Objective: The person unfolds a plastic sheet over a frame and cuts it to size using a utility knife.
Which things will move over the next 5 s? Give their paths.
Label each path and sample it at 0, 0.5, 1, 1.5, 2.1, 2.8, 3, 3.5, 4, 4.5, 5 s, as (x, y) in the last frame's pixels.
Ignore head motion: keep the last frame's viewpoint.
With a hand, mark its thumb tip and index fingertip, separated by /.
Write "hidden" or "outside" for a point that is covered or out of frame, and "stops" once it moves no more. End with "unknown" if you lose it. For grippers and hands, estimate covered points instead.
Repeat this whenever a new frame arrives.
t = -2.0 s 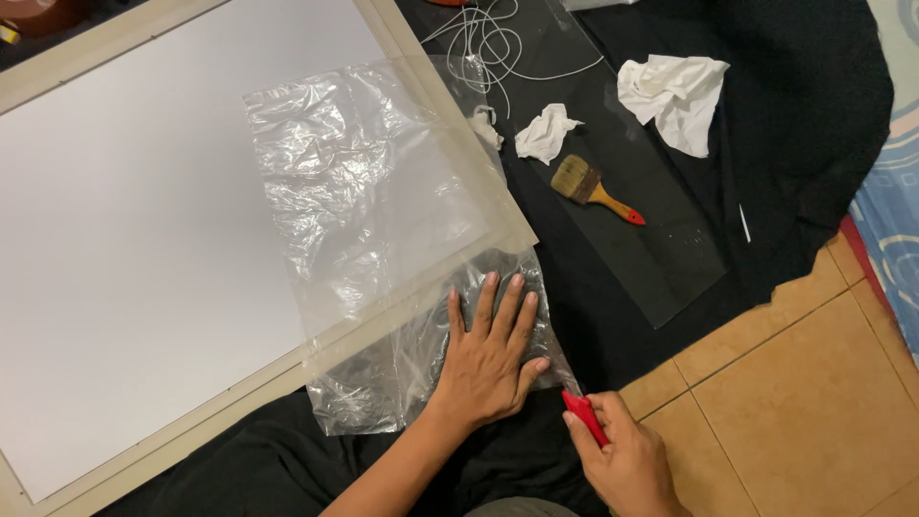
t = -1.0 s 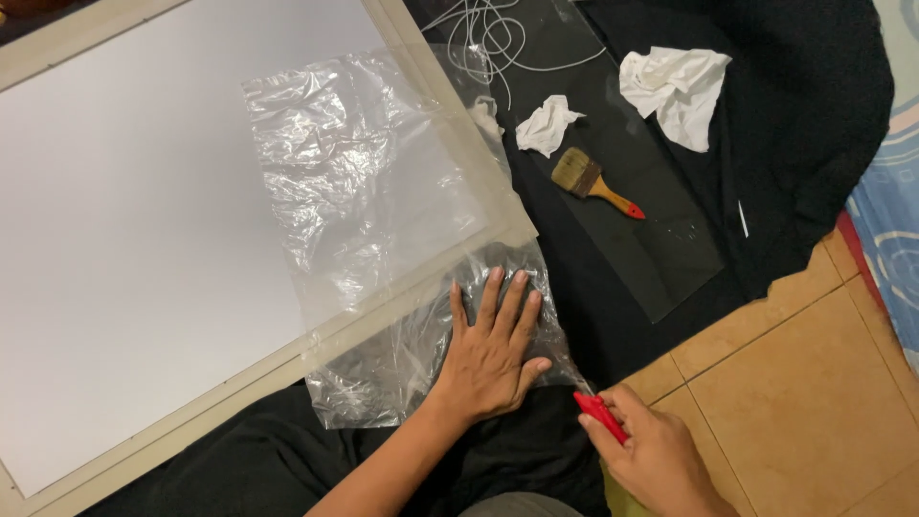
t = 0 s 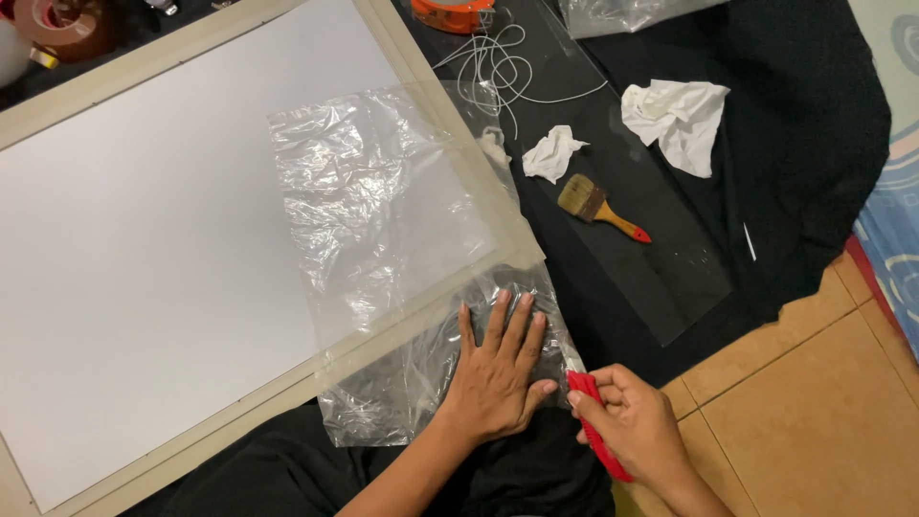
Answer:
clear plastic sheet: (416, 264) (418, 270) (420, 265) (417, 313) (405, 355) stops
red utility knife: (589, 406) (586, 398) (579, 413) (601, 433) (603, 475) (601, 428) (593, 425) (585, 407) (596, 416) (588, 401) (587, 405)
left hand: (558, 383)/(545, 314) (566, 428)/(538, 331) (398, 450)/(378, 385) (293, 462)/(323, 434) outside/(423, 465) (557, 397)/(502, 309) (561, 406)/(500, 307) (568, 412)/(499, 307) stops
right hand: (570, 394)/(575, 392) (569, 387)/(577, 382) (561, 389)/(560, 359) (588, 421)/(580, 365) (584, 477)/(569, 430) (587, 410)/(575, 404) (577, 415)/(565, 408) (574, 400)/(568, 402) (591, 409)/(585, 407) (581, 394)/(576, 393) (579, 398)/(573, 399)

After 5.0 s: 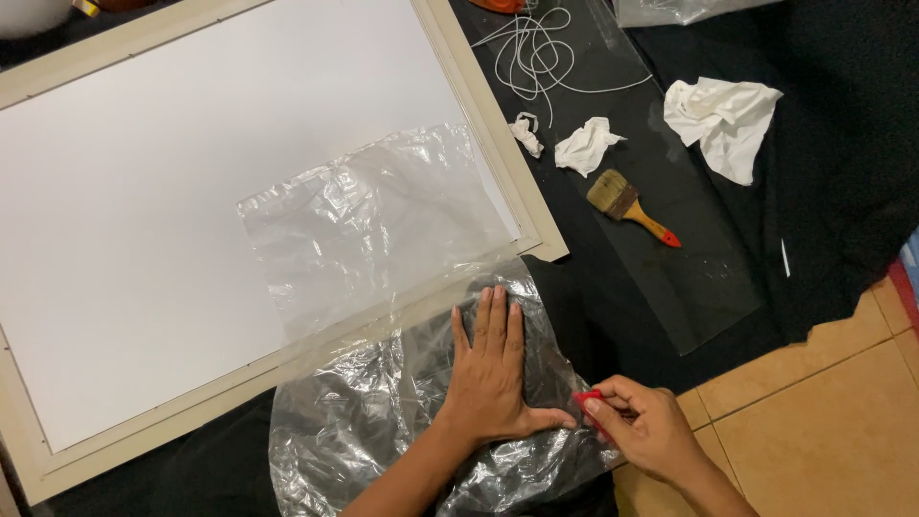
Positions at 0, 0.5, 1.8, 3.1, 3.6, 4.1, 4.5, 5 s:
clear plastic sheet: (414, 346) (414, 345) (414, 345) (452, 323) (465, 322) (464, 334) stops
red utility knife: (595, 412) (602, 421) (583, 374) (649, 445) (630, 444) (629, 491) (606, 425) (600, 430)
left hand: (576, 425)/(516, 305) (579, 429)/(516, 304) (581, 433)/(527, 309) (302, 322)/(286, 316) (608, 434)/(565, 421) (573, 439)/(556, 447) (588, 460)/(565, 457) (478, 507)/(470, 434)
right hand: (588, 404)/(581, 405) (594, 409)/(586, 409) (574, 361)/(577, 372) (623, 471)/(629, 425) (610, 447)/(626, 423) (623, 504)/(618, 465) (599, 430)/(616, 364) (596, 410)/(602, 352)

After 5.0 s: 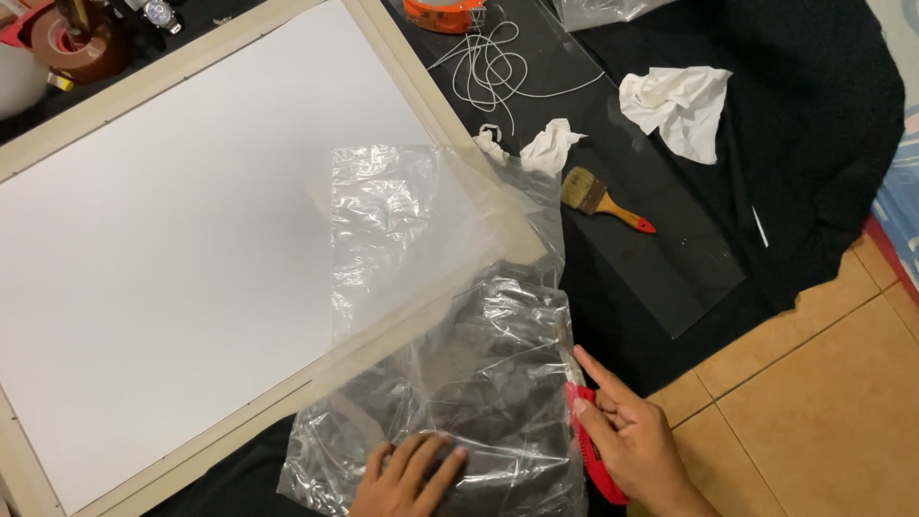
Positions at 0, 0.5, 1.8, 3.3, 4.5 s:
clear plastic sheet: (445, 348) (435, 394) (446, 386) (467, 366) (450, 373)
red utility knife: (586, 424) (601, 460) (596, 430) hidden (596, 414)
left hand: (477, 516)/(462, 445) outside (596, 445)/(550, 311) (545, 275)/(555, 278) (562, 359)/(540, 301)
right hand: (579, 404)/(579, 347) (602, 460)/(594, 404) (592, 440)/(598, 401) (588, 409)/(565, 370) (591, 415)/(609, 370)

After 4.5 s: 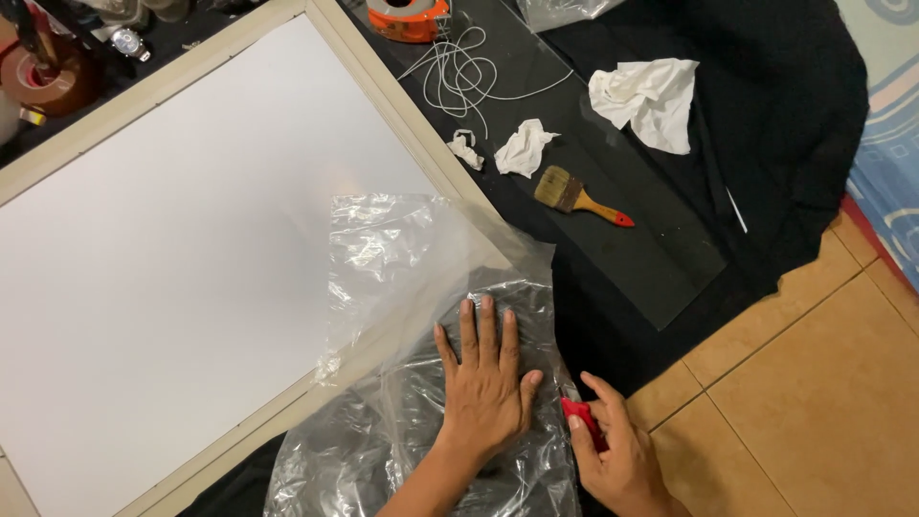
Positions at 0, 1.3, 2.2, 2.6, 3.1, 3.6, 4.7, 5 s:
clear plastic sheet: (428, 391) (471, 344) (428, 341) (340, 333) (207, 341) (194, 345) (210, 337) (210, 336)
red utility knife: (579, 419) (537, 424) (530, 387) (444, 318) (248, 250) (309, 287) (310, 264) (295, 245)
left hand: (537, 369)/(509, 313) (533, 208)/(486, 215) unknown
right hand: (574, 422)/(589, 374) (541, 428)/(523, 398) (537, 385)/(525, 345) (450, 331)/(436, 291) (273, 270)/(240, 246) (302, 291)/(290, 262) (312, 268)/(322, 264) (293, 248)/(305, 242)

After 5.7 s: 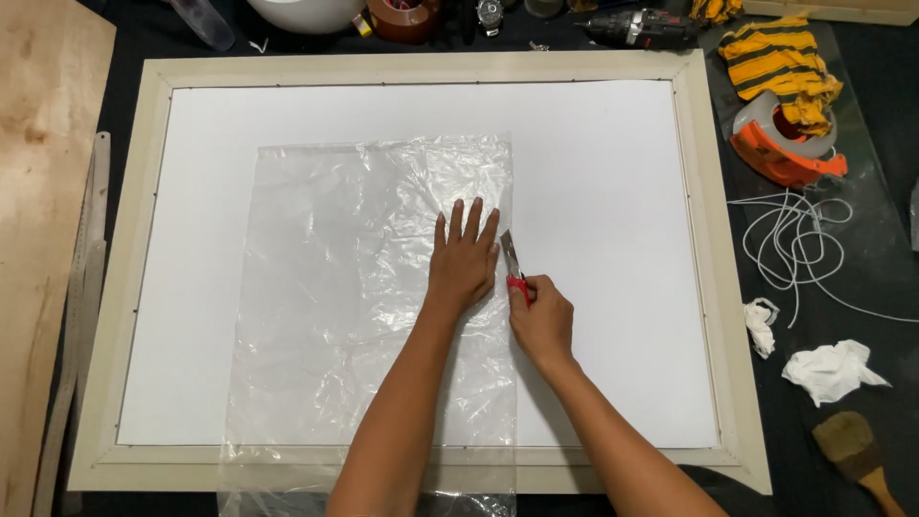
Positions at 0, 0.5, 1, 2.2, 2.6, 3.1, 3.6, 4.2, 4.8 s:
clear plastic sheet: (373, 330) (375, 326) (376, 322) (377, 310) (362, 335) (376, 338) outside outside outside
red utility knife: (517, 281) (516, 261) (519, 226) (572, 136) (838, 309) (833, 478) outside stops
left hand: (497, 244)/(497, 211) (497, 247)/(497, 213) (498, 245)/(498, 212) (496, 242)/(495, 210) (488, 307)/(455, 235) (407, 510)/(417, 514) outside outside outside
right hand: (516, 290)/(523, 286) (516, 264)/(521, 263) (520, 231)/(527, 230) (590, 138)/(590, 131) (807, 305)/(835, 302) (828, 473)/(851, 469) (686, 440)/(688, 410) (514, 416)/(513, 417) (605, 401)/(605, 456)

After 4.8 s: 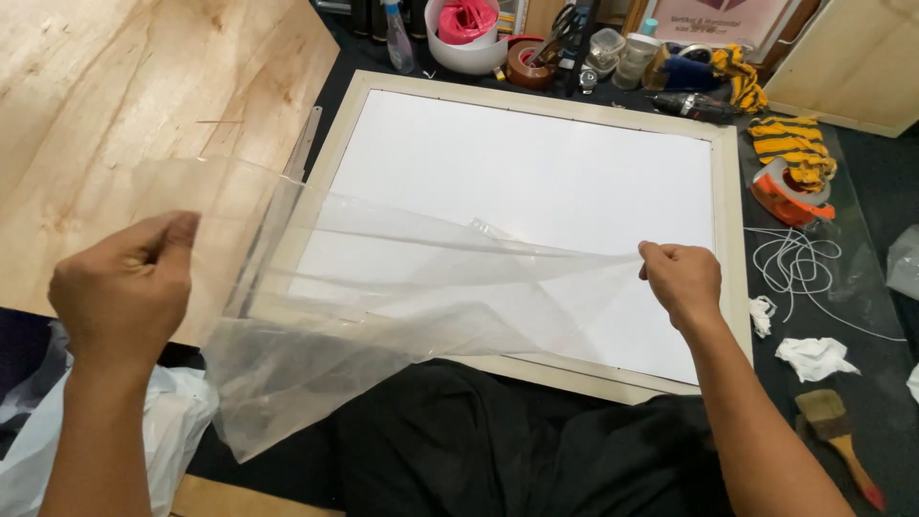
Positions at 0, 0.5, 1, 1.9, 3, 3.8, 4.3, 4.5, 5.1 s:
clear plastic sheet: (381, 294) (327, 289) (257, 353) (420, 230) (535, 243) (565, 244) (543, 251) (526, 251) (529, 211)
left hand: (184, 218)/(183, 215) (180, 270)/(182, 248) (30, 433)/(70, 398) (105, 69)/(115, 65) (479, 353)/(486, 344) (555, 336)/(562, 328) (451, 364)/(457, 359) (412, 363)/(416, 348) (308, 116)/(313, 94)
right hand: (649, 248)/(644, 282) (518, 305)/(542, 247) (463, 288)/(466, 257) (700, 233)/(704, 225) (700, 209)/(737, 189) (635, 277)/(629, 287) (696, 229)/(714, 223) (691, 234)/(695, 232) (713, 208)/(717, 190)

